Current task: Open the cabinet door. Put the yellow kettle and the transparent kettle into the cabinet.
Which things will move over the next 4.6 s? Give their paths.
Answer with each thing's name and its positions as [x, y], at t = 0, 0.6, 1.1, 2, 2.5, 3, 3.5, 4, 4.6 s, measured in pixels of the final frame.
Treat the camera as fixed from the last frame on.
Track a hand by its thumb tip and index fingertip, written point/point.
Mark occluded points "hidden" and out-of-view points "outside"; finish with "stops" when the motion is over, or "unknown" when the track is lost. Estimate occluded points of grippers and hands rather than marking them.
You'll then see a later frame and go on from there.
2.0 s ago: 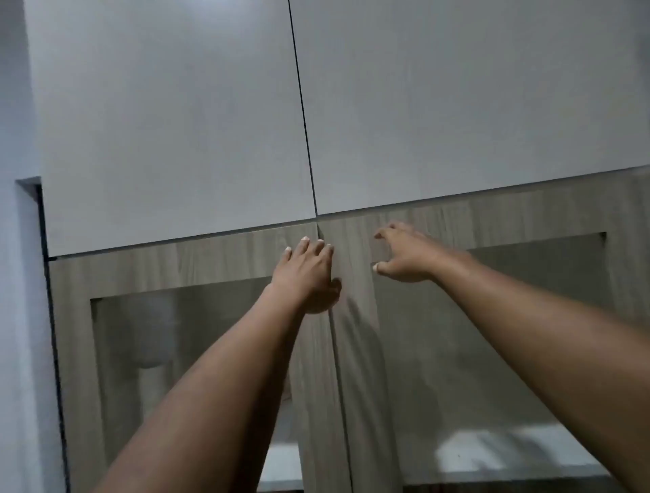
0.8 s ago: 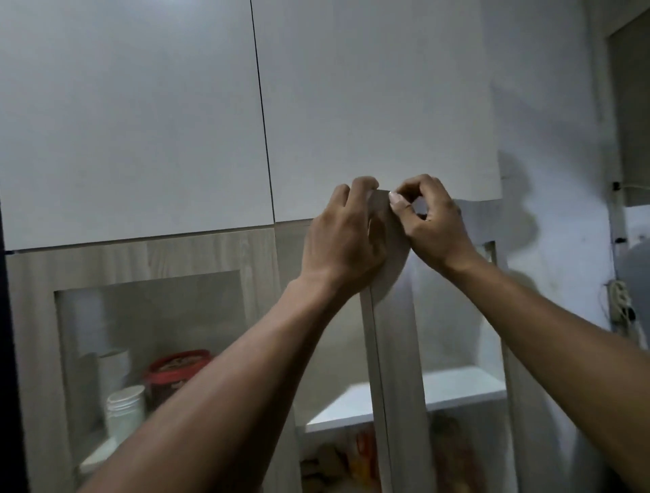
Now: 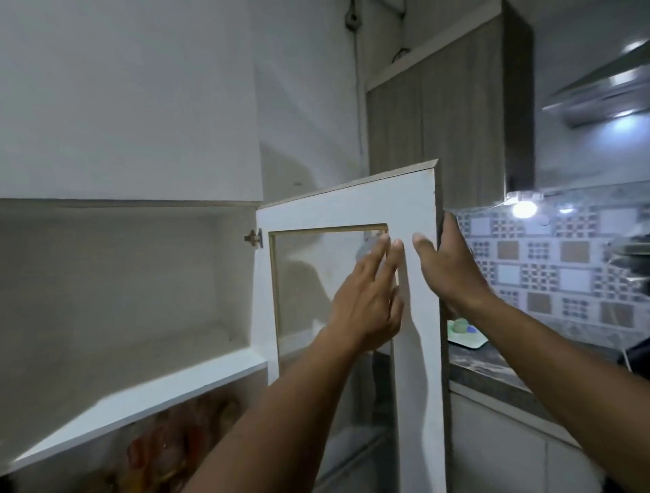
wood-framed glass cabinet door: [340, 366] [357, 341] [358, 362] hidden hidden hidden hidden hidden [345, 325]
yellow plastic kettle: hidden hidden hidden hidden hidden hidden hidden outside [123, 383]
left hand: [405, 286]/[397, 238] [423, 288]/[418, 251] [415, 305]/[410, 267] outside unknown
right hand: [418, 229]/[425, 209] [454, 271]/[469, 233] [451, 289]/[465, 239] outside unknown

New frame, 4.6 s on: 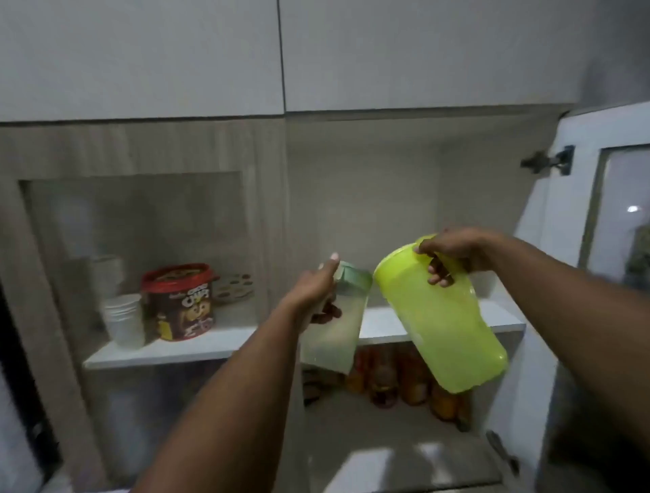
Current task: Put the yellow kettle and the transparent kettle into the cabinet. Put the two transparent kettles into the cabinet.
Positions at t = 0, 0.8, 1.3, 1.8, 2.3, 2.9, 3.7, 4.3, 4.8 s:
yellow plastic kettle: [442, 315] [441, 248] [430, 241] stops
transparent kettle with green lid: [337, 318] [405, 250] [400, 249] stops
transparent kettle with green lid: outside outside outside outside outside outside outside [286, 367] [415, 257]
transparent kettle with green lid: outside outside outside outside outside outside outside [176, 442] [372, 276]
left hand: [336, 254]/[339, 284] [410, 244]/[413, 248] [410, 240]/[410, 248] [388, 248]/[379, 255] [191, 358]/[189, 374] outside outside [179, 366]/[171, 384] [368, 249]/[356, 259]
right hand: [417, 251]/[424, 260] [441, 229]/[448, 233] [431, 227]/[446, 231] [408, 234]/[404, 232] [205, 296]/[213, 301] outside outside [251, 337]/[262, 338] [412, 233]/[416, 239]

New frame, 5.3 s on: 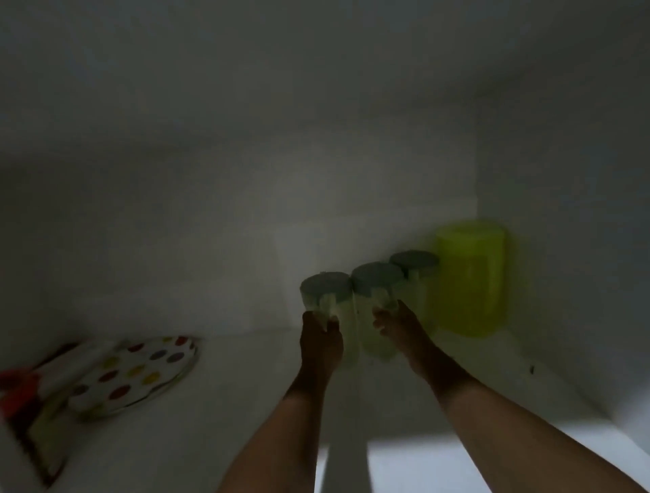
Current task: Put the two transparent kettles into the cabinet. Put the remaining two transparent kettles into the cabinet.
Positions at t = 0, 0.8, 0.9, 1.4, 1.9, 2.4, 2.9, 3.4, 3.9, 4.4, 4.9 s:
transparent kettle with green lid: [380, 307] [366, 298] stops
transparent kettle with green lid: hidden hidden hidden hidden hidden hidden hidden hidden outside [489, 338] [473, 320]
transparent kettle with green lid: hidden hidden hidden hidden hidden hidden hidden hidden outside [412, 333] [410, 323]
left hand: [333, 317]/[326, 320] [320, 342]/[291, 326] [300, 361]/[276, 338] unknown
right hand: [373, 311]/[377, 312] [347, 319]/[368, 287] [322, 343]/[334, 299] unknown

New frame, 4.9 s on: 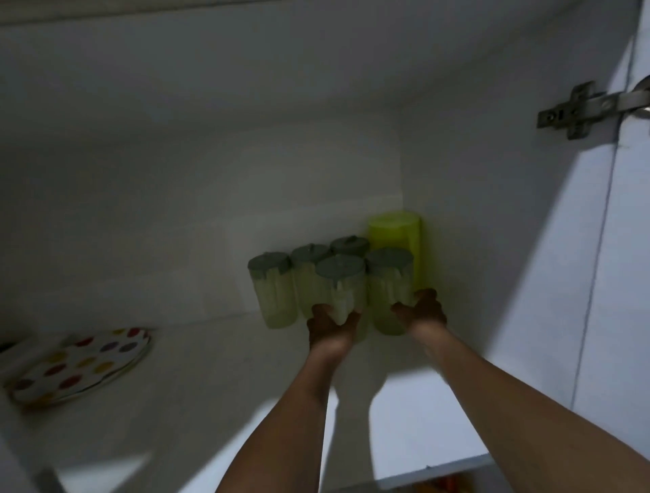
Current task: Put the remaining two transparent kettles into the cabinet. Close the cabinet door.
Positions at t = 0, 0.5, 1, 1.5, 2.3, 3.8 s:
wood-framed glass cabinet door: [622, 305] [622, 305] [622, 305] hidden hidden outside
left hand: [360, 307]/[332, 310] outside/[369, 427] unknown
right hand: [390, 305]/[416, 299] outside/[503, 441] unknown

